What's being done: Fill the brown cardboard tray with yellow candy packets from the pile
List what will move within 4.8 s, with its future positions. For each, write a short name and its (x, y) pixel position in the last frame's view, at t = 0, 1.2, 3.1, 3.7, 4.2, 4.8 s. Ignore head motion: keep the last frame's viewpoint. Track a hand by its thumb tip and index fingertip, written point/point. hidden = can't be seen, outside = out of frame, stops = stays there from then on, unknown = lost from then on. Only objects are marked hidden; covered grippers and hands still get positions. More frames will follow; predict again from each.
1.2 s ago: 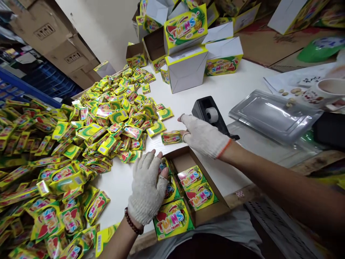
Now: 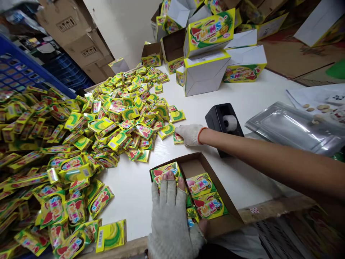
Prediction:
yellow candy packet: (179, 137) (187, 175) hidden hidden hidden hidden
yellow candy packet: (111, 235) (111, 235) (94, 251) outside outside (116, 241)
yellow candy packet: hidden hidden hidden outside (80, 253) hidden
left hand: (199, 216)/(183, 180) (202, 214)/(180, 183) (132, 225)/(136, 208) outside/(117, 243) (90, 237)/(91, 232) (103, 200)/(105, 195)
right hand: (184, 142)/(178, 135) (191, 170)/(188, 168) unknown

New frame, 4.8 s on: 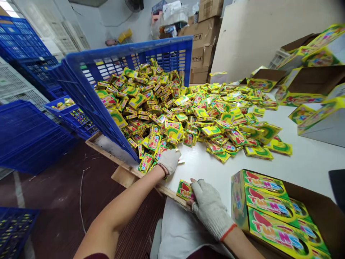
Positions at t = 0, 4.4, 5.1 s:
yellow candy packet: (178, 160) outside outside
left hand: (180, 160)/(179, 157) (300, 205)/(282, 198) (321, 231)/(296, 194)
right hand: (194, 199)/(190, 182) (306, 229)/(284, 212) outside/(322, 193)

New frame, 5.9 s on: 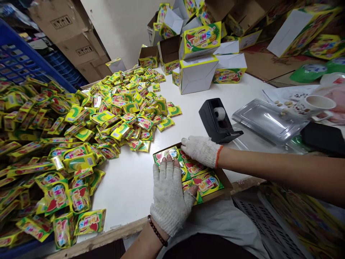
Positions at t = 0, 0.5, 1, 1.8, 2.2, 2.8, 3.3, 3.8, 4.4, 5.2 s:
yellow candy packet: hidden hidden hidden (130, 144) (136, 158) (220, 173) (205, 185) (204, 188) (209, 185) (209, 185)
yellow candy packet: hidden hidden hidden hidden hidden (119, 162) (119, 162) (140, 156) (174, 146) (195, 163)
yellow candy packet: hidden hidden (138, 154) (138, 154) (138, 154) (138, 154) (138, 154) (138, 154) (138, 154) (144, 150)
left hand: (195, 183)/(177, 161) (195, 184)/(178, 161) (193, 183)/(177, 161) (136, 140)/(130, 139) (131, 162)/(127, 152) (173, 162)/(173, 153) (144, 162)/(142, 156) unknown
right hand: (188, 150)/(187, 151) (192, 150)/(189, 150) (192, 154)/(188, 152) (197, 146)/(188, 149) (178, 136)/(173, 137) (225, 157)/(221, 163) (210, 176)/(205, 172) (213, 188)/(210, 190) (184, 145)/(174, 132) unknown

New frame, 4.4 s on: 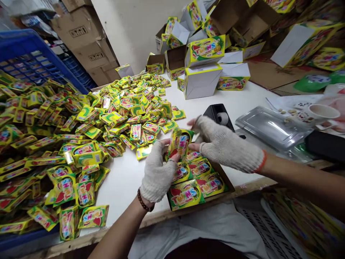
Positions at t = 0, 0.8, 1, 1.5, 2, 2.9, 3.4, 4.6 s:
yellow candy packet: (180, 144) (198, 164) (201, 167) (201, 167) (201, 167) (201, 167) (201, 167) hidden
yellow candy packet: (143, 153) (149, 151) (148, 147) (186, 134) (192, 153) stops
yellow candy packet: (151, 128) (151, 128) (151, 128) (151, 128) (151, 128) (151, 128) (171, 126) (210, 185)
left hand: (179, 154)/(174, 140) (147, 158)/(147, 151) (148, 152)/(145, 144) (177, 155)/(171, 143) (182, 167)/(174, 151) (158, 145)/(160, 136) (165, 131)/(168, 124) (180, 163)/(171, 145)

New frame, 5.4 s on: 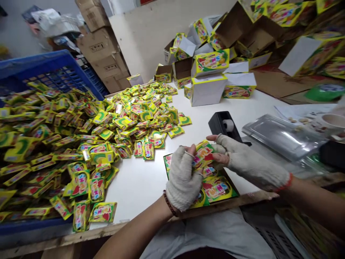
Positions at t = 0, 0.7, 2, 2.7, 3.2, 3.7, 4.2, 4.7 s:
yellow candy packet: (204, 154) (206, 171) (204, 170) (204, 170) (204, 170) (204, 170) hidden hidden
yellow candy packet: (149, 150) (149, 149) (198, 155) stops
yellow candy packet: (139, 149) (139, 149) (139, 149) (141, 145) (177, 141) (182, 144) (182, 145) (202, 148)
left hand: (197, 166)/(195, 145) (152, 154)/(146, 149) (185, 164)/(181, 149) (144, 150)/(140, 145) (186, 151)/(175, 137) (189, 153)/(176, 140) (188, 155)/(177, 140) (199, 162)/(201, 138)
right hand: (205, 156)/(201, 144) (203, 165)/(197, 167) (203, 147)/(200, 151) (201, 152)/(201, 155) (208, 148)/(206, 153) (205, 160)/(201, 158) (200, 165)/(195, 159) (213, 146)/(209, 131)

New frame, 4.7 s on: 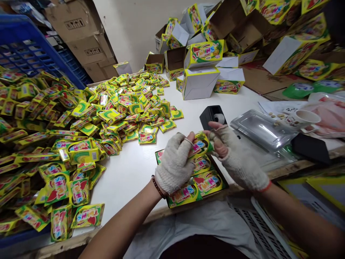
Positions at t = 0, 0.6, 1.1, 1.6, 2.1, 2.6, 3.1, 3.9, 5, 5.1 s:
yellow candy packet: (200, 145) (205, 181) stops
yellow candy packet: (147, 137) (149, 137) (168, 136) (202, 154) (192, 164) (195, 164) stops
yellow candy packet: hidden hidden hidden (154, 129) (153, 130) (150, 132) (197, 141) (188, 149) stops
left hand: (193, 159)/(196, 134) (148, 141)/(147, 135) (175, 143)/(165, 133) (198, 154)/(190, 140) (156, 134)/(150, 130) (144, 130)/(145, 124) (186, 139)/(185, 120) (172, 149)/(174, 146) (176, 156)/(176, 147) (176, 157)/(176, 148)
right hand: (208, 142)/(203, 126) (209, 170)/(207, 169) (211, 172)/(199, 165) (206, 146)/(203, 147) (188, 169)/(183, 153) (196, 173)/(191, 155) (198, 141)/(194, 116) (192, 147)/(184, 142) (196, 137)/(191, 138) (197, 137)/(192, 140)

